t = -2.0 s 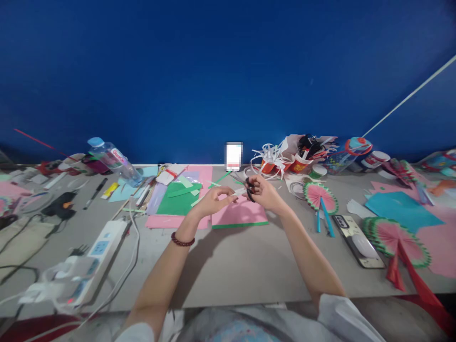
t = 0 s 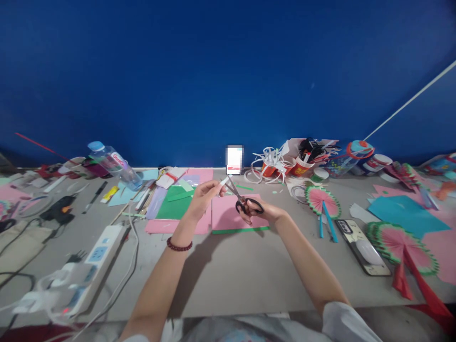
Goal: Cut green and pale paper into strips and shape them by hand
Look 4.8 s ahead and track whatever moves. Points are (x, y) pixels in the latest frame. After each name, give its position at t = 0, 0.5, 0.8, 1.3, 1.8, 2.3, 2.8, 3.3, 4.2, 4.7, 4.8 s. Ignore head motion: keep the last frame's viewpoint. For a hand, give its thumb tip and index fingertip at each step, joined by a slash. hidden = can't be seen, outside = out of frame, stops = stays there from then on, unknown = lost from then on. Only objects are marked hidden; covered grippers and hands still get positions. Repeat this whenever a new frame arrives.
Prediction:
black-handled scissors: (242, 200) (240, 199) (239, 197) (240, 199) (239, 199) (239, 198) (238, 199) (237, 199) (237, 200) (247, 195) (250, 189)
pale green paper strip: (224, 181) (226, 184) (229, 185) (231, 186) (231, 186) (231, 185) (231, 185) (231, 185) (230, 185) (233, 189) (234, 191)
left hand: (222, 185)/(224, 194) (225, 187)/(226, 195) (227, 188)/(227, 197) (229, 190)/(228, 199) (228, 191)/(228, 200) (227, 191)/(227, 200) (226, 191)/(226, 201) (225, 192)/(226, 201) (225, 192)/(227, 200) (228, 194)/(228, 203) (229, 195)/(229, 203)
right hand: (247, 202)/(242, 210) (242, 202)/(241, 208) (242, 201)/(241, 208) (243, 201)/(240, 207) (242, 202)/(239, 207) (241, 203)/(240, 208) (240, 204)/(240, 207) (240, 205)/(240, 207) (239, 205)/(239, 207) (252, 200)/(245, 202) (248, 197)/(248, 194)

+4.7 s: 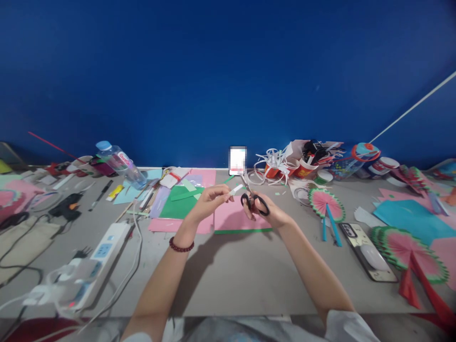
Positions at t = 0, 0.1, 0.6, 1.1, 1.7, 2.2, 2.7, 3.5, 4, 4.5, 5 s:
black-handled scissors: (250, 196) (253, 190) (250, 196) (264, 187) (268, 188) stops
pale green paper strip: (236, 190) (237, 192) (240, 203) (227, 187) (226, 186) (226, 187) (235, 197) (236, 193) (237, 189) (240, 194) (242, 195)
pale green paper strip: hidden hidden hidden hidden hidden (237, 201) hidden hidden (203, 202) stops
left hand: (231, 195)/(231, 204) (232, 196)/(232, 204) (239, 204)/(237, 212) (229, 189)/(230, 192) (229, 187)/(228, 193) (230, 188)/(230, 197) (229, 190)/(232, 195) (230, 189)/(230, 195) (231, 192)/(232, 196) (240, 197)/(244, 200) (242, 199)/(245, 202)
right hand: (255, 201)/(247, 203) (251, 198)/(250, 195) (245, 205)/(250, 198) (264, 191)/(264, 187) (269, 190)/(268, 190) (269, 188)/(269, 188) (253, 187)/(249, 189) (242, 201)/(243, 205) (246, 195)/(241, 193) (245, 196)/(239, 196) (246, 197)/(241, 200)

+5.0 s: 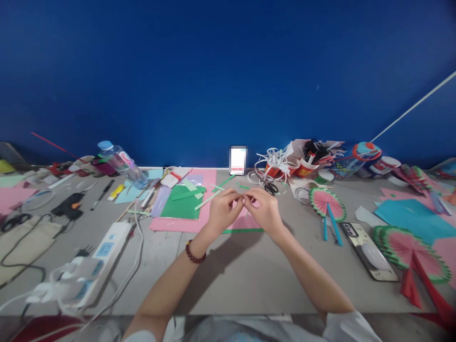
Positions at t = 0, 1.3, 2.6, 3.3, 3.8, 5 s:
pale green paper strip: (243, 195) (244, 195) (200, 169) (213, 174) (232, 185) (229, 232)
white tape backing strip: hidden hidden (312, 164) (270, 157) hidden hidden
left hand: (243, 198)/(246, 202) (243, 199)/(247, 200) (194, 171)/(197, 171) (207, 174)/(210, 176) (226, 183)/(230, 186) (232, 258)/(231, 241)
right hand: (246, 197)/(241, 200) (248, 195)/(246, 197) (322, 165)/(322, 166) (273, 164)/(275, 156) (241, 189)/(241, 182) (224, 225)/(232, 229)

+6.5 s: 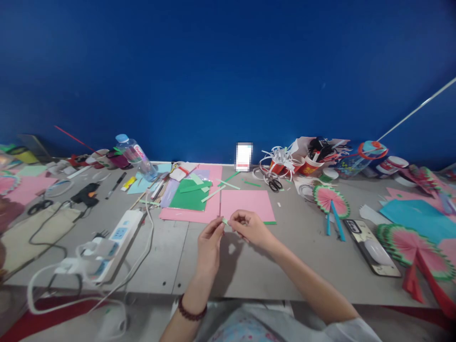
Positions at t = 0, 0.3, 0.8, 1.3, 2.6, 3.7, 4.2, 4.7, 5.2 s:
pale green paper strip: (227, 222) (226, 221) (225, 222) (231, 222) (227, 222) (227, 223) (233, 220) (238, 221) (238, 221)
left hand: (223, 224)/(221, 219) (223, 226)/(224, 219) (219, 226)/(214, 213) (232, 241)/(232, 228) (229, 242)/(231, 230) (229, 242)/(228, 227) (229, 240)/(229, 225) (229, 238)/(230, 222) (230, 237)/(230, 221)
right hand: (227, 222)/(232, 226) (227, 220)/(231, 225) (229, 221)/(231, 225) (226, 215)/(233, 219) (224, 220)/(232, 224) (225, 220)/(230, 225) (241, 222)/(236, 219) (251, 219)/(248, 216) (253, 219)/(248, 217)

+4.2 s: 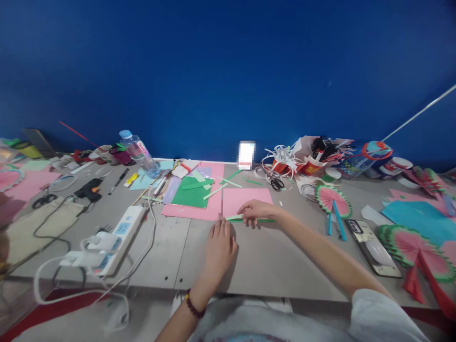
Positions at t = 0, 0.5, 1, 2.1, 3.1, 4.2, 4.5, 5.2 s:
right hand: (243, 220)/(237, 216) (252, 217)/(249, 214) (254, 217)/(249, 215) (253, 218)/(249, 217) (262, 211)/(258, 212) (258, 231)/(251, 221) (257, 229)/(251, 219) (251, 234)/(244, 220)

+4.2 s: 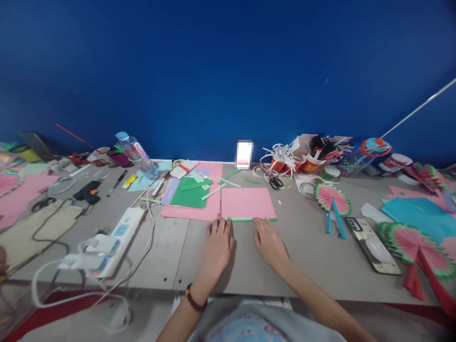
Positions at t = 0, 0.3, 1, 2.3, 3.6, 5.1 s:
pale green paper strip: (212, 192) (212, 192) (212, 192) (223, 197) (257, 219) (259, 219)
left hand: (228, 234)/(231, 218) (225, 232)/(226, 218) (234, 237)/(235, 222) (217, 202)/(219, 205) (247, 225)/(250, 223) (252, 228)/(253, 226)
right hand: (257, 231)/(250, 220) (256, 229)/(250, 219) (250, 234)/(243, 220) (259, 226)/(253, 218) (265, 214)/(268, 223) (266, 217)/(268, 226)

